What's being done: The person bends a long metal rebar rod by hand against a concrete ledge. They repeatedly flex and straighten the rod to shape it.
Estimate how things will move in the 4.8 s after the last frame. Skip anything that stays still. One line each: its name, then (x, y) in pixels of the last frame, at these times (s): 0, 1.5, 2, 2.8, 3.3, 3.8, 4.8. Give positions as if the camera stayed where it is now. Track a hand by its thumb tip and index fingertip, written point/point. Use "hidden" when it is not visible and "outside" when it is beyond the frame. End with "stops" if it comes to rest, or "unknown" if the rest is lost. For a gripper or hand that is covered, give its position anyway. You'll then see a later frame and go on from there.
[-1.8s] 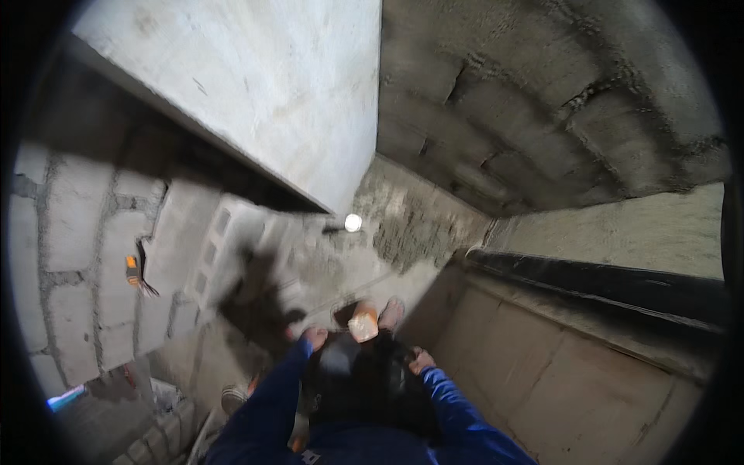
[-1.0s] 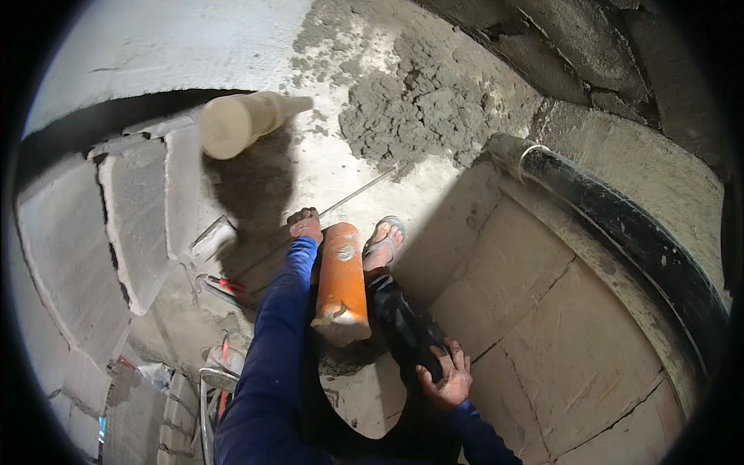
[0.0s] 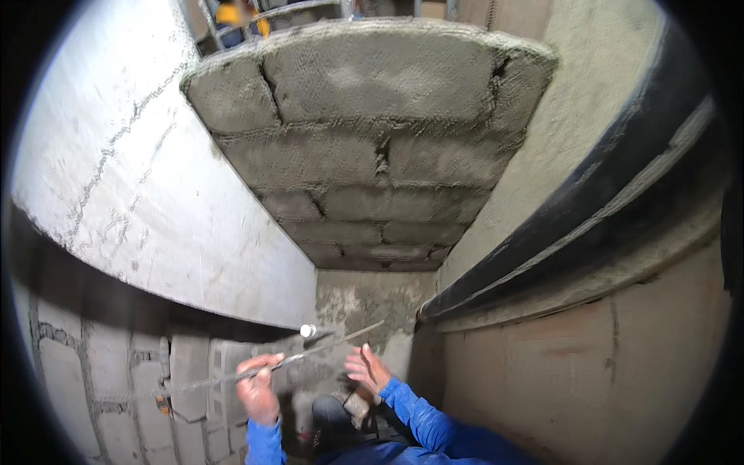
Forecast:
long ribbed steel rebar rod: (285, 362) (358, 51) (321, 25) (316, 1) (338, 7) (347, 8) (299, 21)
left hand: (264, 369)/(262, 362) (219, 70)/(240, 65) (254, 14)/(267, 15) outside (227, 25)/(226, 2) (224, 8)/(223, 1) (251, 29)/(243, 18)
right hand: (365, 346)/(352, 351) (475, 37)/(460, 38) (476, 29)/(470, 33) (397, 8)/outside (360, 3)/(382, 3) (358, 5)/(376, 3) (376, 13)/(408, 18)

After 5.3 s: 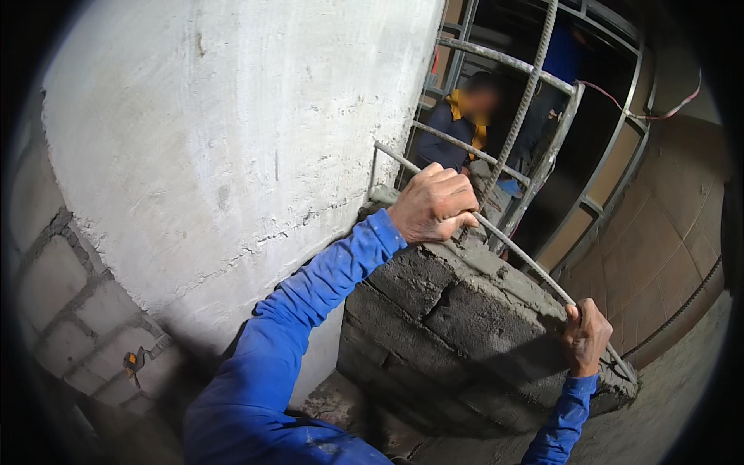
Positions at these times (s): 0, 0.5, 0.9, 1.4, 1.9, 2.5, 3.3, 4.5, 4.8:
long ribbed steel rebar rod: (511, 245) (512, 244) (509, 241) (517, 246) (526, 250) (526, 259) (527, 271) (514, 256) (515, 256)
left hand: (473, 226)/(467, 211) (470, 223)/(450, 201) (469, 223)/(440, 203) (471, 221)/(443, 199) (477, 214)/(452, 191) (461, 214)/(441, 198) (456, 217)/(450, 202) (452, 211)/(434, 198) (455, 219)/(429, 197)
right hand: (569, 300)/(581, 313) (569, 299)/(580, 315) (570, 303)/(585, 318) (567, 300)/(580, 313) (568, 298)/(579, 307) (561, 302)/(571, 306) (559, 303)/(567, 308) (555, 301)/(569, 312) (552, 297)/(567, 314)

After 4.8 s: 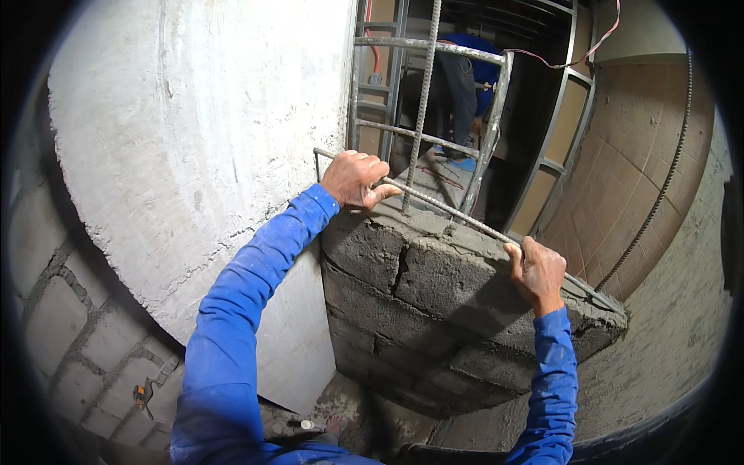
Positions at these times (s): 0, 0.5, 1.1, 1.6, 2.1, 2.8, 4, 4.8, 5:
long ribbed steel rebar rod: (459, 214) (464, 217) (456, 213) (461, 213) (459, 213) (469, 199) (489, 230) (480, 229) (461, 214)
left hand: (397, 193)/(371, 179) (396, 191)/(370, 178) (398, 193)/(376, 184) (394, 190)/(370, 179) (394, 192)/(371, 177) (393, 166)/(373, 155) (366, 170)/(357, 162) (375, 177)/(374, 170) (376, 187)/(379, 178)

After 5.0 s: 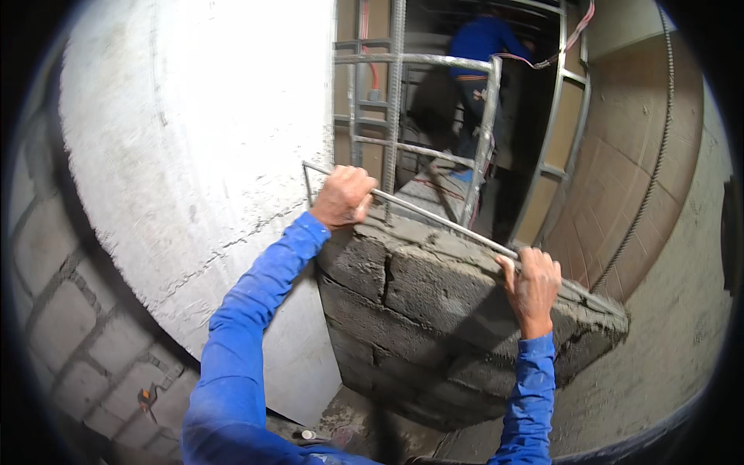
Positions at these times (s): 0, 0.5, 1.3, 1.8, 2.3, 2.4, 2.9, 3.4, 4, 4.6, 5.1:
long ribbed steel rebar rod: (444, 222) (452, 217) (431, 158) (454, 217) (485, 103) (490, 83) (501, 18) (512, 152) (510, 172) (504, 220) (509, 247)
left hand: (363, 200)/(365, 191) (374, 189)/(359, 181) (354, 135)/(331, 125) unknown
right hand: (501, 255)/(520, 260) (502, 248)/(526, 261) (513, 221)/(531, 235) (436, 225)/(465, 220) (446, 174)/(443, 154) (441, 129)/(403, 125) (614, 112)/(571, 68) (697, 140)/(681, 97) (657, 174)/(651, 143) (626, 243)/(624, 244) (595, 267)/(587, 268)

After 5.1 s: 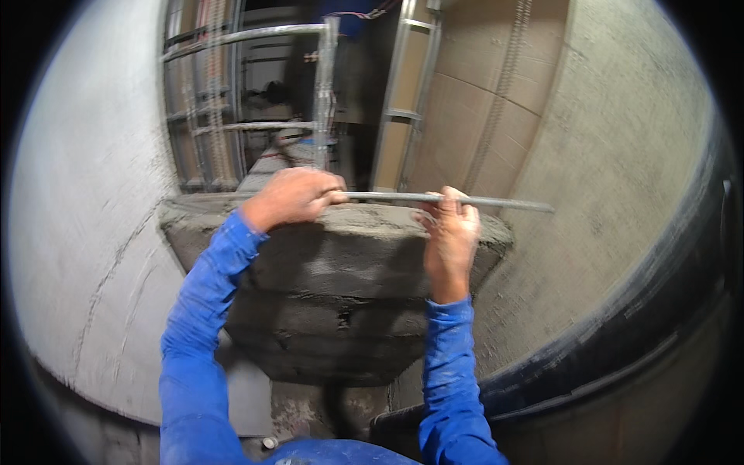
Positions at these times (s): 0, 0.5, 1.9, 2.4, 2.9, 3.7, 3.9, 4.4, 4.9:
long ribbed steel rebar rod: (355, 195) (379, 205) (336, 217) (334, 193) (352, 213) (329, 198) (330, 206) (330, 209) (362, 217)
left hand: (343, 201)/(339, 195) (368, 214)/(372, 199) (382, 229)/(381, 220) (393, 205)/(385, 198) (367, 224)/(372, 209) (341, 209)/(333, 202) (340, 215)/(332, 210) (337, 219)/(331, 213) (328, 222)/(327, 214)
right hand: (453, 190)/(446, 194) (444, 202)/(431, 211) (448, 217)/(438, 243) (467, 194)/(454, 199) (435, 219)/(419, 224) (457, 203)/(446, 200) (457, 213)/(445, 212) (450, 217)/(445, 214) (439, 221)/(432, 218)

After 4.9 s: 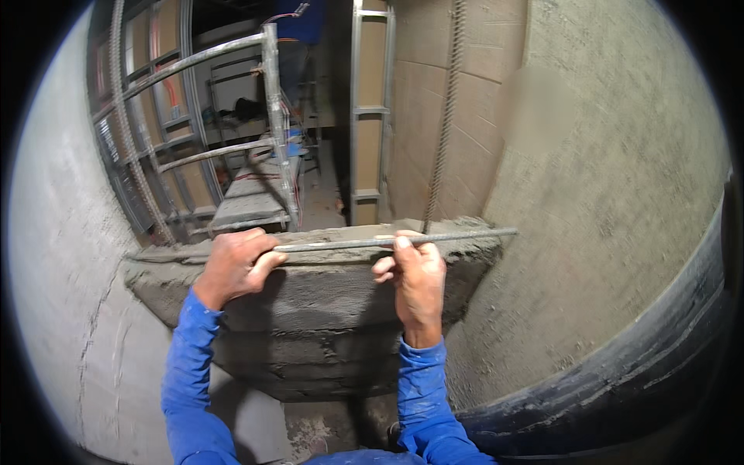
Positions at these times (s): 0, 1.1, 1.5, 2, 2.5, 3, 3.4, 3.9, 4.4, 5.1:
long ribbed steel rebar rod: (314, 246) (327, 239) (312, 219) (305, 223) (289, 225) (297, 223) (260, 169) outside (257, 30) (297, 77)
left hand: (279, 257)/(276, 248) (280, 245)/(271, 240) (281, 232)/(272, 226) (297, 234)/(290, 225) (303, 235)/(285, 236) (299, 234)/(290, 218) (281, 167)/(269, 148) outside unknown
right hand: (405, 237)/(399, 232) (436, 226)/(425, 216) (438, 198)/(425, 185) (449, 203)/(440, 191) (467, 206)/(455, 191) (497, 206)/(486, 178) (467, 178)/(456, 133) (390, 200)/(382, 165) (389, 210)/(379, 180) (388, 221)/(379, 193)

